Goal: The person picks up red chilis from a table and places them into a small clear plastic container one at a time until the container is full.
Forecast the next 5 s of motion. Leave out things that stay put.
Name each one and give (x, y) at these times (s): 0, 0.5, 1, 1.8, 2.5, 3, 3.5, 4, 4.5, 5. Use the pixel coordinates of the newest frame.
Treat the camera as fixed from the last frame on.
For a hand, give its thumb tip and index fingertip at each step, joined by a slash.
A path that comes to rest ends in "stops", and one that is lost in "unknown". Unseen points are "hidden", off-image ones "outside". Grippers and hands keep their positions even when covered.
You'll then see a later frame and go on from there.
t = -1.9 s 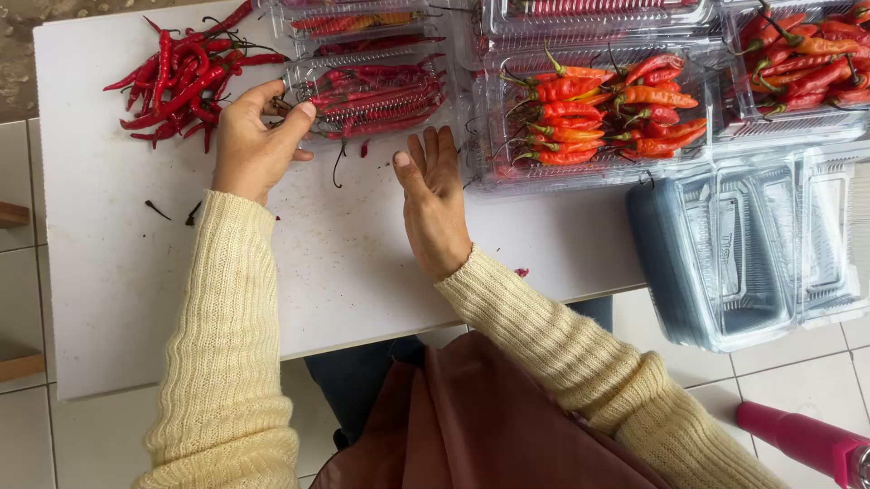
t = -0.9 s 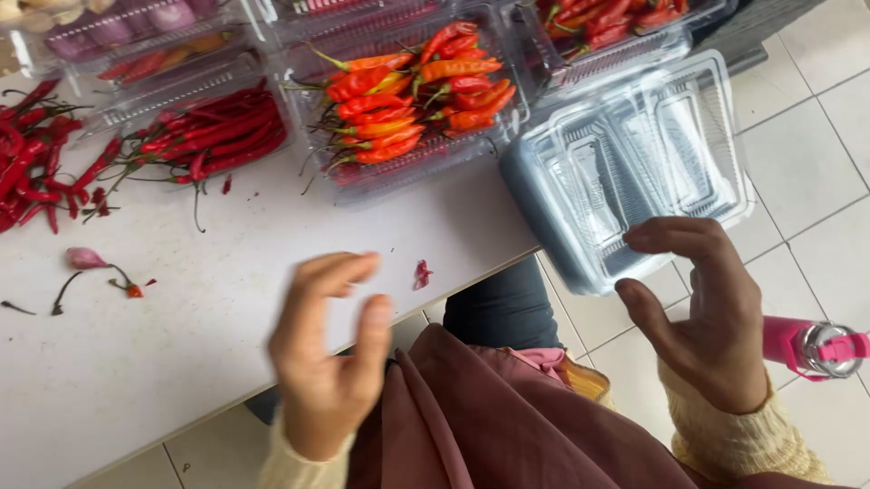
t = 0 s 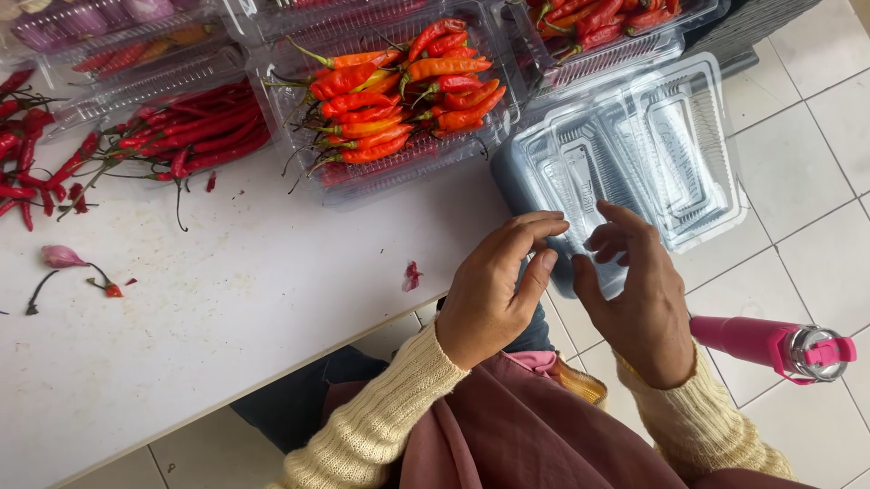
small clear plastic clamshell container: (631, 170) (608, 256) (574, 386) (234, 297) (236, 279) stops
long red chili with hooked stem: hidden hidden hidden hidden hidden hidden outside outside (91, 375) (208, 373)
left hand: (549, 254)/(566, 226) (544, 262)/(559, 240) (299, 428)/(399, 407) (186, 358)/(157, 324) (71, 285)/(58, 280) outside outside outside (112, 412)/(83, 400) (217, 398)/(185, 394)

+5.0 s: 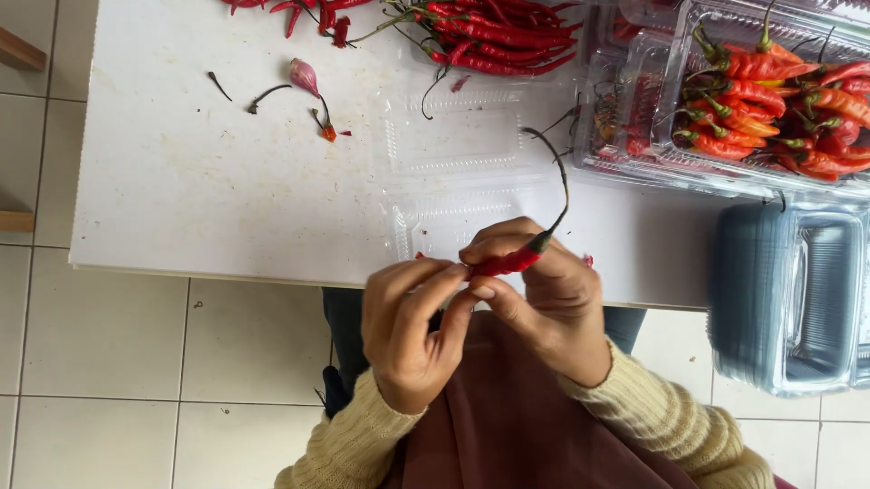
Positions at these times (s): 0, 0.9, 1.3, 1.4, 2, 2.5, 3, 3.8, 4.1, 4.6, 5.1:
long red chili with hooked stem: (503, 264) (455, 232) (466, 230) (480, 220) stops
small curled red chili: hidden hidden hidden hidden hidden hidden (274, 26) (326, 88) (471, 245) (483, 249) (494, 218)
left hand: (467, 287)/(451, 268) (397, 262)/(362, 209) (395, 255)/(357, 207) (398, 252)/(358, 207) (276, 61)/(268, 44) outside outside/(228, 41) (306, 91)/(311, 96) (463, 241)/(466, 228) (473, 256)/(474, 244) (447, 239)/(462, 221)
right hand: (482, 285)/(478, 257) (466, 232)/(469, 225) (488, 233)/(489, 221) (523, 229)/(521, 217) (573, 244)/(561, 237) (574, 243)/(564, 237) (574, 241)/(562, 236) (581, 239)/(568, 235) (529, 256)/(525, 233) (492, 269)/(486, 256) (510, 221)/(493, 226)

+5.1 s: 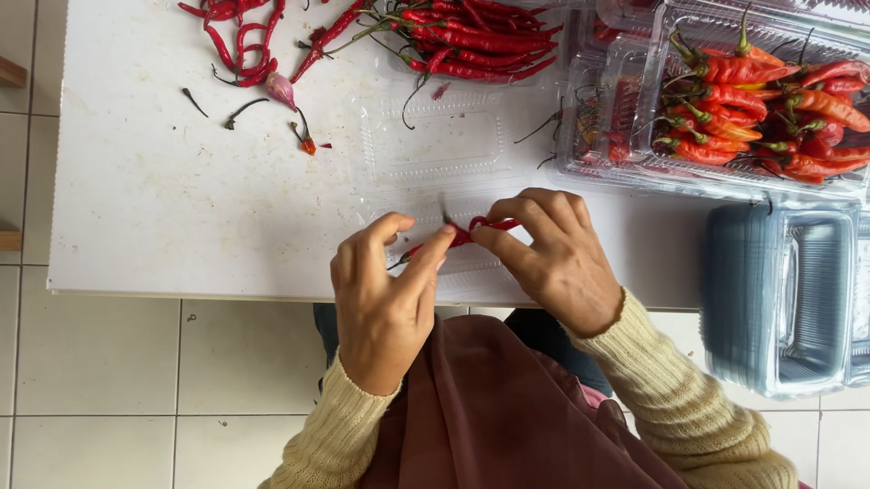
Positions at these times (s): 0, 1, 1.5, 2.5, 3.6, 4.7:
slender straight red chili: (333, 33) (333, 33) (333, 33) (351, 13) (427, 173) (455, 261)
left hand: (431, 250)/(444, 231) (429, 242)/(418, 227) (417, 220)/(391, 210) (339, 36)/(321, 30) (388, 191)/(380, 187) (408, 290)/(414, 258)
right hand: (495, 228)/(478, 234) (483, 237)/(483, 213) (505, 239)/(512, 220) (564, 238)/(559, 234) (503, 245)/(489, 203) (450, 258)/(447, 236)

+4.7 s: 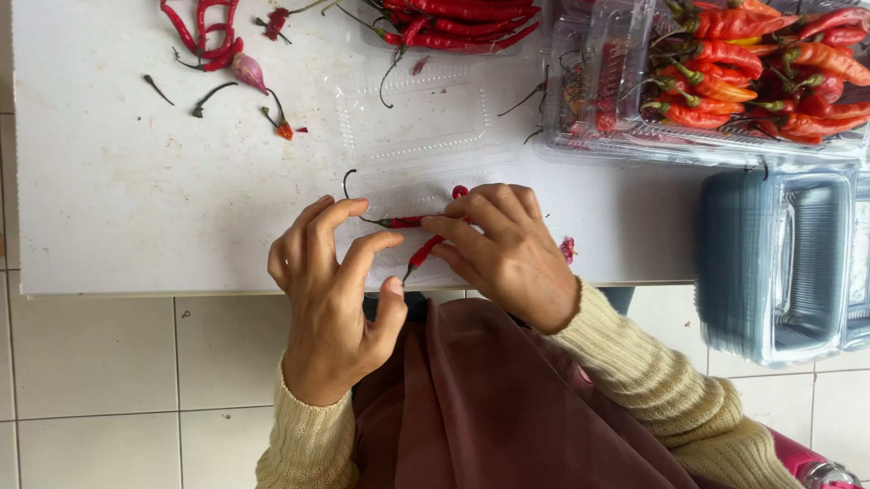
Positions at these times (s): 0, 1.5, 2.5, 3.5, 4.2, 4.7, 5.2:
slender straight red chili: (432, 246) (442, 230) stops
short red chili: (223, 60) (227, 54) (462, 244) (487, 236) stops
thin curved red chili: (203, 11) (203, 11) (203, 11) (203, 11) (203, 11) outside (402, 123)
left hand: (391, 277)/(397, 244) (213, 73)/(203, 61) (433, 246)/(431, 249) (441, 201)/(421, 203) (245, 25)/(205, 53) (214, 49)/(204, 64) (354, 170)/(347, 180)
right hand: (437, 242)/(432, 220) (530, 234)/(518, 223) (535, 232)/(521, 221) stops

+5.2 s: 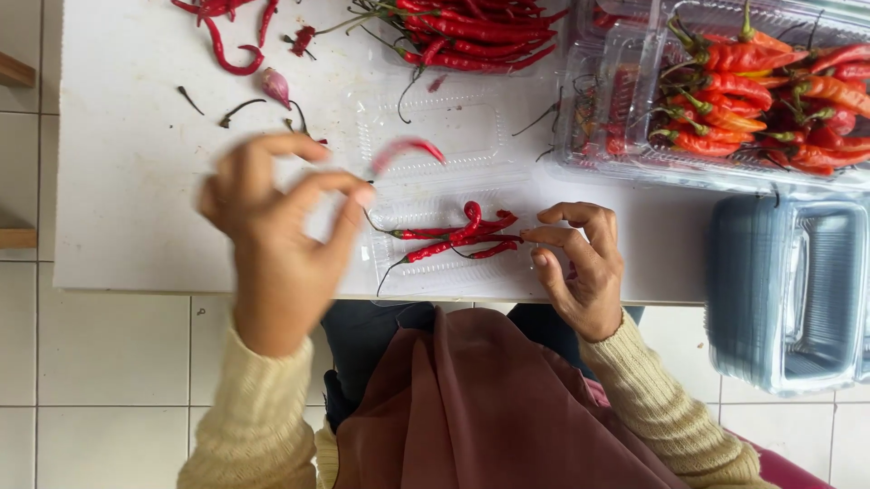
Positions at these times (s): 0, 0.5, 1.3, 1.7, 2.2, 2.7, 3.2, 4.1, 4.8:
thin curved red chili: (408, 145) (488, 205) (480, 199) stops
hook-shaped red chili: (226, 65) (226, 65) (226, 65) (252, 56) (218, 28) (448, 229) (456, 229) (438, 221) (438, 221)
left hand: (362, 186)/(355, 195) (449, 228)/(439, 245) (233, 74)/(227, 66) (260, 69)/(239, 63) (216, 50)/(214, 47) (422, 237)/(437, 225) (433, 236)/(436, 224) (247, 101)/(247, 102) (268, 34)/(250, 53)
right hand: (540, 248)/(526, 236) (541, 248)/(527, 237) (543, 250)/(528, 237) (543, 247)/(528, 236) (543, 249)/(528, 236) (478, 262)/(485, 239) (480, 238)/(478, 232) (538, 230)/(528, 217) (561, 233)/(556, 219)

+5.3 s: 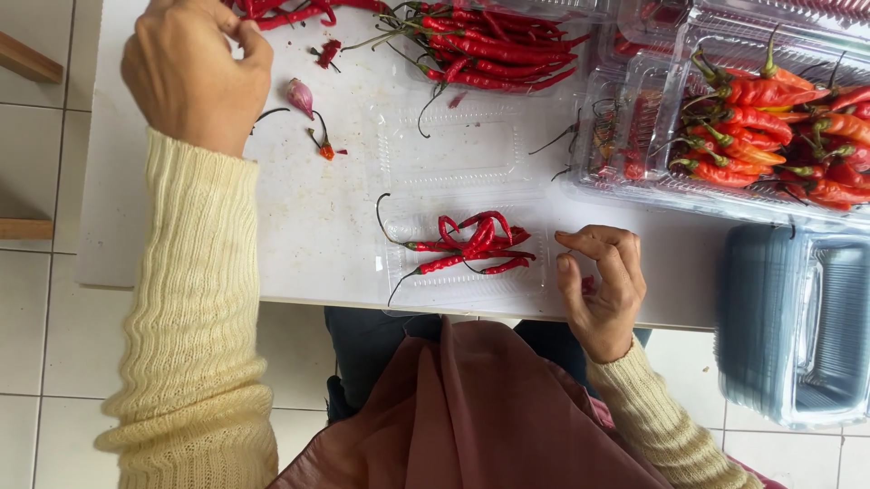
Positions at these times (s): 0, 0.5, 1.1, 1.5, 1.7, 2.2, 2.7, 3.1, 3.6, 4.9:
long wavy red chili: (283, 19) (212, 64) (506, 259) (533, 259) (529, 256) (454, 264) (463, 266) (463, 266) (463, 266) hidden
left hand: (237, 28)/(237, 44) (148, 99)/(151, 129) (436, 299)/(441, 297) (462, 306)/(463, 301) (440, 310)/(428, 284) (421, 275)/(420, 275) (436, 267)/(420, 265) (257, 46)/(242, 53) outside (456, 277)/(468, 259)
right hand: (569, 252)/(565, 238) (580, 253)/(572, 240) (508, 301)/(501, 280) (507, 288)/(500, 277) (495, 277)/(489, 265) (476, 265)/(486, 259) (535, 280)/(530, 249) (567, 262)/(553, 242) (567, 258)/(552, 239) (471, 276)/(471, 246)

